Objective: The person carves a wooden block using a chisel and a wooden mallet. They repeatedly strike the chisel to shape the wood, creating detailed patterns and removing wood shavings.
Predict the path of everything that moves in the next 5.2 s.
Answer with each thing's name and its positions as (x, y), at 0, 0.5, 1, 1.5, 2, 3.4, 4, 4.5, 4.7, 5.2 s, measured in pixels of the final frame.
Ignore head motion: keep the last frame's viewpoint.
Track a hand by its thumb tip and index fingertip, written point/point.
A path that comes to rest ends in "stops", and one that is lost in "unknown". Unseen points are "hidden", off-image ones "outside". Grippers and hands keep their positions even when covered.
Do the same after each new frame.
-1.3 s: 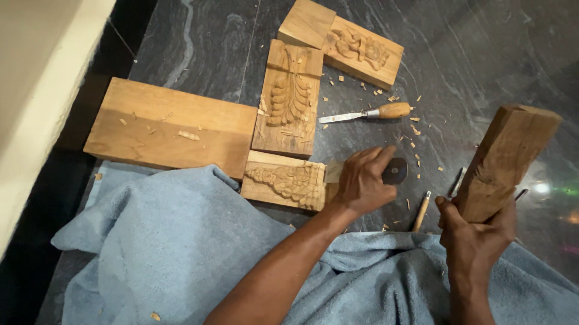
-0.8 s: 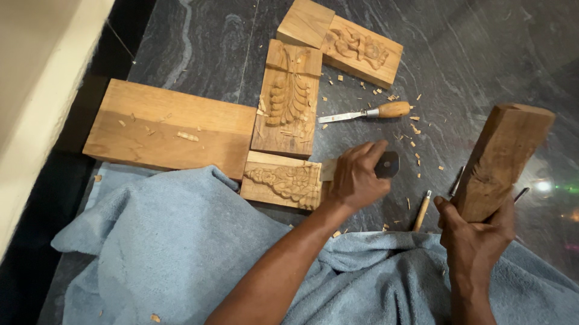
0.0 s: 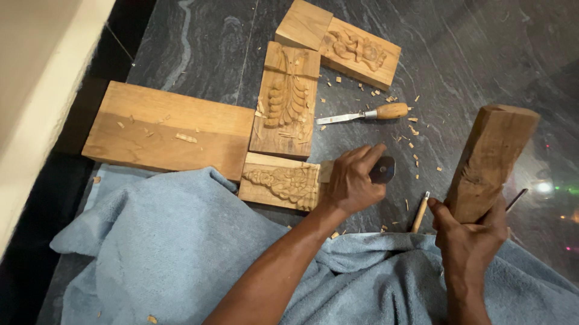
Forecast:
wide flat metal chisel blade: (360, 171) (362, 170) (359, 169) (358, 169) (356, 161) (285, 140) (301, 145) (285, 145) (280, 142) (293, 152)
dark wooden mallet: (486, 170) (486, 170) (485, 171) (483, 170) (525, 177) (496, 167) (491, 171) (361, 175) (357, 174) (362, 175)
left hand: (379, 173)/(381, 147) (380, 172)/(383, 145) (377, 171)/(380, 148) (378, 168)/(378, 145) (373, 158)/(374, 133) (293, 120)/(282, 109) (310, 150)/(305, 149) (299, 145)/(300, 145) (293, 144)/(291, 144) (303, 158)/(299, 162)
right hand: (435, 199)/(471, 188) (435, 202)/(474, 185) (432, 202)/(472, 184) (432, 201)/(471, 184) (451, 189)/(483, 195) (441, 197)/(476, 185) (441, 202)/(478, 189) (343, 204)/(351, 198) (339, 205)/(346, 191) (343, 204)/(347, 194)

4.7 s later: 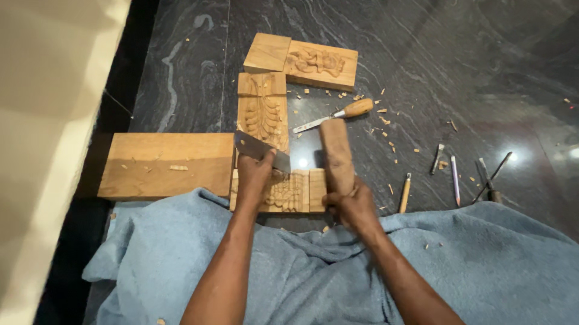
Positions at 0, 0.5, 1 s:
wide flat metal chisel blade: (262, 152) (277, 158) (277, 158)
left hand: (273, 150)/(273, 151) (286, 161)/(284, 165) (286, 160)/(286, 160)

